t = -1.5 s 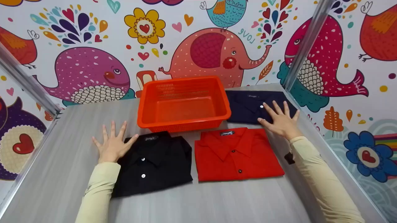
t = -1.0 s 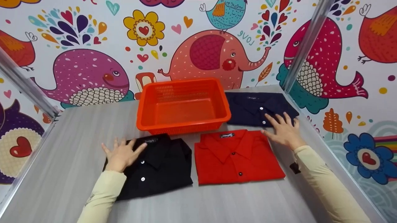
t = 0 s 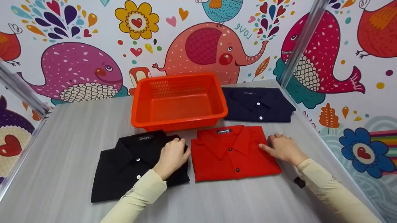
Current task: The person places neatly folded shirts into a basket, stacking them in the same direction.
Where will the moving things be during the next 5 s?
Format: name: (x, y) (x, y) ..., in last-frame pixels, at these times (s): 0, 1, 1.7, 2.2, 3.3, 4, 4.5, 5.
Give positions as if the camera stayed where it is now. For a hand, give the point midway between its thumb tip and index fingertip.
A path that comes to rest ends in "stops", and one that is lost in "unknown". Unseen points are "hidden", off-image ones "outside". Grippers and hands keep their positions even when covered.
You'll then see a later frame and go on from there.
folded red shirt: (234, 153) (235, 153) (236, 153) (236, 152) (226, 159) (214, 157) (209, 147) (206, 139)
left hand: (186, 150) (196, 156) (200, 154) (205, 151) (195, 157) (181, 156) (175, 146) (172, 139)
right hand: (265, 148) (264, 148) (262, 146) (262, 144) (252, 147) (244, 144) (240, 133) (238, 127)

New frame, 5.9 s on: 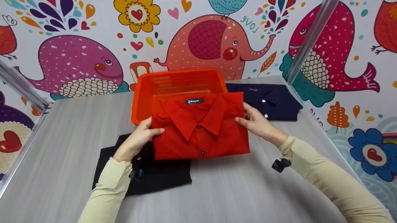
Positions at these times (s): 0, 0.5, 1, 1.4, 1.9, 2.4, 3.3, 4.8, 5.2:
folded red shirt: (200, 126) (197, 121) (195, 116) (193, 111) (191, 101) (189, 92) (182, 87) (180, 106) (180, 106)
left hand: (166, 129) (162, 124) (159, 119) (158, 114) (156, 104) (154, 93) (148, 85) (147, 94) (144, 97)
right hand: (233, 115) (230, 110) (228, 106) (225, 99) (225, 90) (222, 80) (213, 72) (215, 82) (221, 84)

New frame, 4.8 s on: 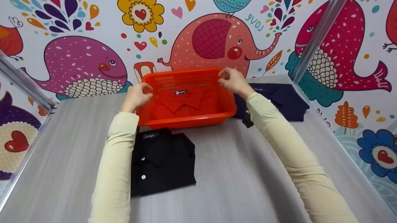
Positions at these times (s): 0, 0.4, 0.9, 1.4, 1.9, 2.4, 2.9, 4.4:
left hand: (151, 95) (148, 98) (138, 103) (125, 117) (114, 136) (108, 152) (106, 161) (112, 159)
right hand: (219, 82) (225, 84) (238, 84) (252, 91) (250, 107) (239, 125) (221, 143) (185, 155)

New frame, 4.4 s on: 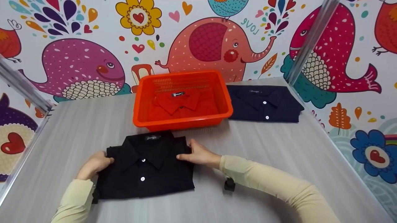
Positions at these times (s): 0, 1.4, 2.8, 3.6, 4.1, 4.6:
folded black shirt: (146, 165) (162, 165) (185, 162) (187, 146) (188, 137) (189, 128)
left hand: (109, 160) (124, 161) (145, 158) (147, 144) (148, 135) (148, 124)
right hand: (182, 156) (195, 149) (220, 149) (225, 140) (229, 133) (231, 125)

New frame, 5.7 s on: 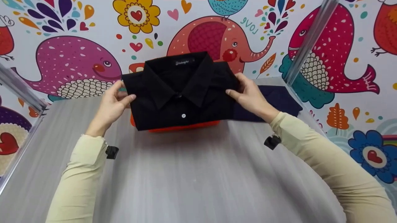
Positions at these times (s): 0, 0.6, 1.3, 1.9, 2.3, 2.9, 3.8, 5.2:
folded black shirt: (181, 94) (183, 88) (177, 91) (178, 90) (179, 100) (180, 104) stops
left hand: (134, 96) (138, 89) (136, 87) (136, 87) (139, 92) (144, 104) (169, 118) (215, 136)
right hand: (227, 90) (226, 81) (216, 81) (216, 80) (213, 84) (225, 87) (243, 104) (277, 108)

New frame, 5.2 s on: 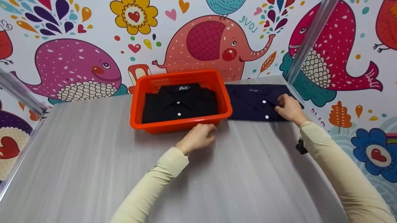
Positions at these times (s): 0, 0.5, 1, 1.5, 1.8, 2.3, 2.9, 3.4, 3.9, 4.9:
folded navy shirt: (263, 102) (263, 102) (263, 102) (262, 102) (263, 105) (266, 115) (266, 118) (268, 125) (268, 127) (273, 132)
left hand: (215, 137) (228, 137) (231, 127) (234, 123) (234, 124) (237, 128) (237, 128) (234, 130) (233, 133) (241, 130)
right hand: (278, 107) (286, 109) (291, 110) (294, 110) (294, 111) (296, 116) (296, 116) (298, 120) (297, 125) (298, 125)

